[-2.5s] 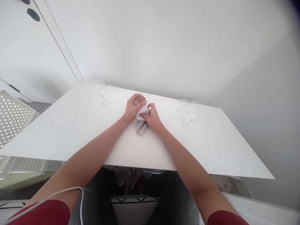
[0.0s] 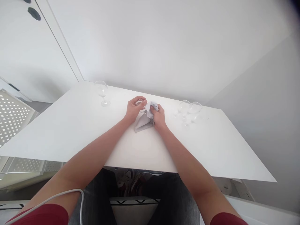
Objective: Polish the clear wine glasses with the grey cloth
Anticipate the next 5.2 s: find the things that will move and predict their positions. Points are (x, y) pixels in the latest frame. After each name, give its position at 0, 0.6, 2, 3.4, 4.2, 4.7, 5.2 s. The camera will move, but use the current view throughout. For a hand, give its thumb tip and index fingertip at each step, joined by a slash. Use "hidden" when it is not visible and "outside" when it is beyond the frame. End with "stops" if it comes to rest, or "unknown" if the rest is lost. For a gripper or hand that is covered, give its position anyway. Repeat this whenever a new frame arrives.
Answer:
grey cloth: (146, 117) (148, 115) (140, 108) (148, 114) (150, 111) (147, 115) (144, 117)
left hand: (146, 100)/(144, 100) (139, 94)/(137, 98) (131, 91)/(131, 96) (143, 97)/(140, 99) (144, 97)/(141, 99) (144, 97)/(141, 99) (143, 96)/(133, 93)
right hand: (151, 105)/(153, 108) (150, 105)/(148, 107) (142, 111)/(140, 104) (153, 105)/(149, 107) (152, 108)/(153, 111) (152, 106)/(150, 109) (144, 117)/(144, 116)

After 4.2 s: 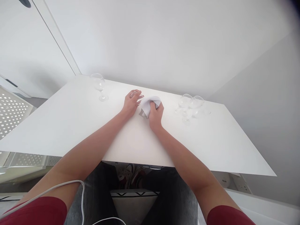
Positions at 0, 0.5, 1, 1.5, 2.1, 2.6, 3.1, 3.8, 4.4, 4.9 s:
grey cloth: (149, 106) (147, 110) (142, 112) (140, 113) (138, 117) (139, 116) (142, 114) (151, 117) (139, 112) (99, 93)
clear wine glass: (137, 99) (141, 101) (136, 98) (142, 98) (147, 99) (158, 99) (176, 109) (182, 111) stops
left hand: (143, 91)/(140, 94) (143, 91)/(140, 94) (141, 90)/(131, 87) (146, 96)/(141, 89) (150, 101)/(148, 90) (149, 98)/(150, 87) (147, 95)/(151, 95) (149, 96)/(151, 98) (134, 86)/(129, 100) unknown
right hand: (151, 102)/(152, 105) (151, 101)/(149, 104) (143, 111)/(143, 111) (138, 112)/(139, 113) (137, 116)/(136, 114) (139, 116)/(138, 113) (144, 115)/(146, 115) (153, 113)/(154, 116) (143, 113)/(143, 114) (102, 94)/(98, 77)

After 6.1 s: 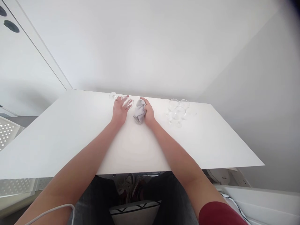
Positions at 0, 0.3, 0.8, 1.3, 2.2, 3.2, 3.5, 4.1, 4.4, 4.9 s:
grey cloth: (140, 111) (141, 109) (135, 108) (136, 110) (135, 110) (132, 109) (135, 107) (135, 106) (134, 105) (133, 105)
clear wine glass: (124, 101) (125, 101) (127, 101) (117, 100) (117, 100) (127, 100) stops
left hand: (118, 95)/(123, 99) (122, 95)/(124, 99) (123, 95)/(126, 100) (111, 94)/(117, 98) (114, 94)/(116, 100) (127, 97)/(127, 97) (128, 99)/(132, 97) stops
right hand: (142, 107)/(140, 100) (139, 105)/(143, 106) (142, 101)/(142, 105) (146, 102)/(147, 101) (140, 107)/(141, 102) (130, 119)/(127, 103) (133, 112)/(132, 107) (135, 112)/(132, 104) (136, 112)/(131, 103) (135, 112)/(130, 103)

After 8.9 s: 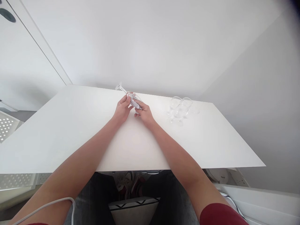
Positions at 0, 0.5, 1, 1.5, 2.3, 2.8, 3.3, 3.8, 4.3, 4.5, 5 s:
grey cloth: (134, 102) (134, 101) (134, 102) (132, 104) (138, 101) (148, 102) (147, 99) (136, 103) (145, 93) (146, 101) (148, 102)
clear wine glass: (129, 96) (129, 96) (129, 96) (128, 99) (133, 95) (143, 104) (131, 99) (123, 97) (139, 99) (143, 104) (143, 105)
left hand: (131, 95)/(134, 95) (130, 94)/(133, 95) (129, 95)/(133, 93) (130, 95)/(132, 98) (136, 99)/(136, 92) (139, 101)/(143, 107) (140, 104)/(138, 101) (133, 97)/(126, 97) (139, 100)/(138, 104) (141, 102)/(140, 111) (142, 102)/(142, 112)
right hand: (135, 109)/(130, 99) (135, 109)/(130, 99) (135, 108)/(132, 102) (133, 110)/(129, 102) (142, 101)/(138, 100) (151, 97)/(148, 100) (154, 95)/(148, 98) (138, 101)/(140, 104) (143, 97)/(142, 102) (143, 99)/(145, 97) (150, 95)/(144, 97)

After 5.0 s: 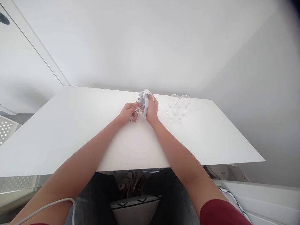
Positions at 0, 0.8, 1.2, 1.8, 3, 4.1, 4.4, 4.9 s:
grey cloth: (146, 101) (145, 102) (140, 104) (143, 102) (146, 103) (144, 102) (135, 116) (132, 113)
clear wine glass: (141, 104) (141, 103) (139, 102) (141, 103) (142, 103) (144, 95) (130, 101) (125, 99)
left hand: (139, 101)/(140, 111) (137, 98)/(139, 105) (134, 97)/(139, 103) (137, 98)/(138, 109) (143, 108)/(137, 115) (139, 102)/(140, 105) (129, 94)/(134, 95) (128, 94)/(127, 92)
right hand: (148, 94)/(142, 96) (152, 93)/(142, 93) (135, 99)/(139, 97) (143, 96)/(146, 93) (144, 96)/(136, 101) (139, 98)/(138, 101) (131, 105)/(127, 112) (130, 104)/(130, 106)

